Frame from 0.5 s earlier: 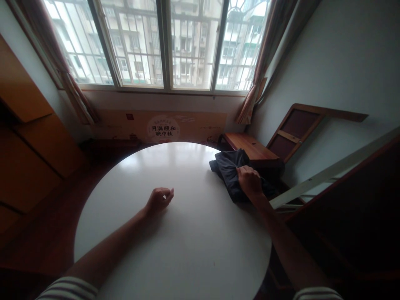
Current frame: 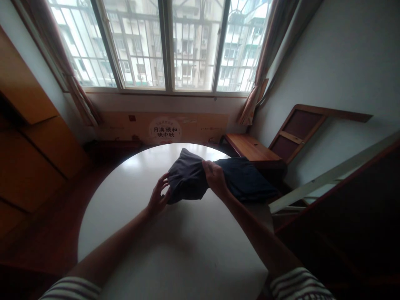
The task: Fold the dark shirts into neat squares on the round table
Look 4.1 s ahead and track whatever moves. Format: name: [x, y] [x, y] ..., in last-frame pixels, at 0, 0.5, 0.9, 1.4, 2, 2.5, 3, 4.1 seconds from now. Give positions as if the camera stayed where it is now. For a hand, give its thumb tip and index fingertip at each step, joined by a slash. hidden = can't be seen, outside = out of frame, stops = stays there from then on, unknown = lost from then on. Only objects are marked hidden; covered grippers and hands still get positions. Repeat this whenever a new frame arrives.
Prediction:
left hand: [171, 188]/[169, 174] [180, 194]/[181, 180] [177, 190]/[181, 182] stops
right hand: [203, 162]/[202, 171] [195, 185]/[194, 188] [194, 186]/[193, 188] [194, 186]/[194, 190] [227, 170]/[230, 166] [239, 177]/[239, 174] stops

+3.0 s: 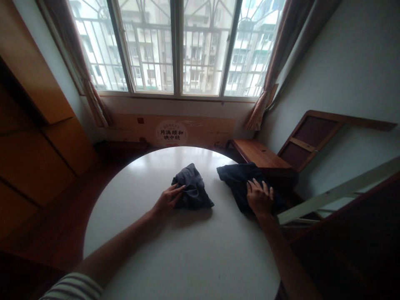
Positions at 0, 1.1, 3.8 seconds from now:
right hand: [248, 184]/[248, 181] [248, 184]/[248, 182] [210, 161]/[207, 162]

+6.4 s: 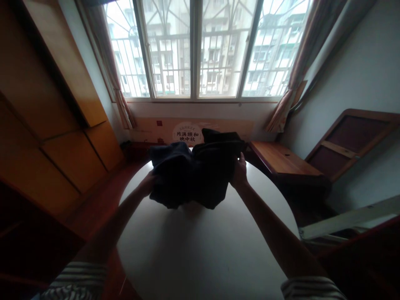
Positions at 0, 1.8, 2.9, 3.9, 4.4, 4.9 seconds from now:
navy blue shirt: [171, 173] [152, 169] [160, 174] stops
black polo shirt: [214, 167] hidden [181, 174] [181, 174] [178, 167] [215, 206]
left hand: [163, 173]/[164, 174] [160, 190]/[154, 188] [193, 227]/[194, 194] [188, 196]/[187, 199] [182, 146]/[177, 148] [217, 202]/[214, 207]
right hand: [232, 153]/[228, 155] [185, 181]/[184, 173] [206, 228]/[208, 195] [222, 197]/[226, 204] [223, 196]/[231, 204] [238, 183]/[234, 176]

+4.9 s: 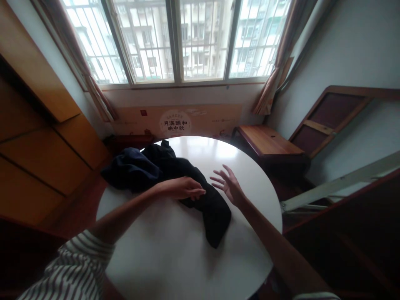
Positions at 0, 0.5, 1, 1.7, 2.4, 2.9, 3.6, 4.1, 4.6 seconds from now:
black polo shirt: [201, 196] [209, 209] [215, 197] [213, 193] [225, 187] [226, 199] [204, 222] [199, 217] [201, 191]
left hand: [202, 193]/[200, 197] [187, 178]/[189, 175] [202, 203]/[200, 188] [183, 198]/[187, 180] [191, 182]/[192, 171] [166, 182]/[164, 182] [175, 210]/[182, 194] [142, 187]/[149, 184] unknown
right hand: [224, 171]/[220, 163] [211, 184]/[208, 189] [220, 174]/[224, 170] [200, 215]/[194, 187] [242, 180]/[242, 171] [262, 186]/[258, 183] [239, 210]/[242, 204] [268, 168]/[260, 165] [212, 188]/[212, 184]

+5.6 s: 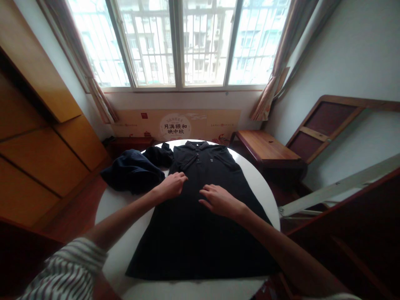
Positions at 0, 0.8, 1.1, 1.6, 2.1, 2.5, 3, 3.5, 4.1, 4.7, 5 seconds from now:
black polo shirt: [203, 217] [201, 207] [201, 207] [199, 207] [199, 205] [202, 203] [203, 192] [203, 192] [203, 192] [200, 202] [201, 204]
left hand: [181, 186]/[187, 183] [165, 158]/[170, 150] [181, 163]/[182, 160] [175, 159]/[176, 152] [184, 163]/[181, 156] [184, 163]/[181, 156] [183, 165]/[180, 159] [188, 151]/[185, 148] [189, 200]/[185, 203] [131, 270]/[147, 261] [120, 288]/[139, 276]
right hand: [200, 201]/[199, 196] [178, 200]/[178, 186] [178, 200]/[179, 186] [178, 201]/[178, 186] [190, 180]/[190, 172] [233, 158]/[240, 157] [206, 180]/[208, 170] [185, 227]/[177, 202] [223, 270]/[213, 257] [285, 259]/[261, 249] [297, 275]/[268, 265]

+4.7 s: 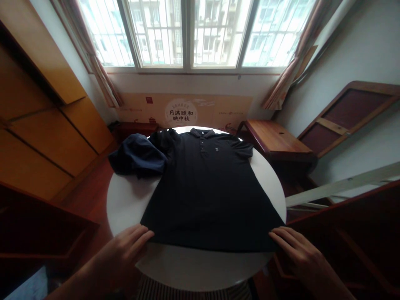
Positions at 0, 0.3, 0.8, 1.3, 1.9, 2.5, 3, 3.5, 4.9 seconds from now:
left hand: [142, 244]/[157, 238] [133, 257]/[150, 249] [164, 180]/[158, 184] [168, 161]/[164, 165] [185, 148]/[185, 145] [197, 149]/[196, 143] stops
right hand: [290, 247]/[266, 235] [301, 261]/[272, 250] [191, 194]/[183, 188] [168, 214]/[162, 195] [157, 279]/[145, 253] [224, 130]/[222, 132] [219, 134]/[220, 133] [212, 139]/[216, 136] [250, 146]/[255, 140]

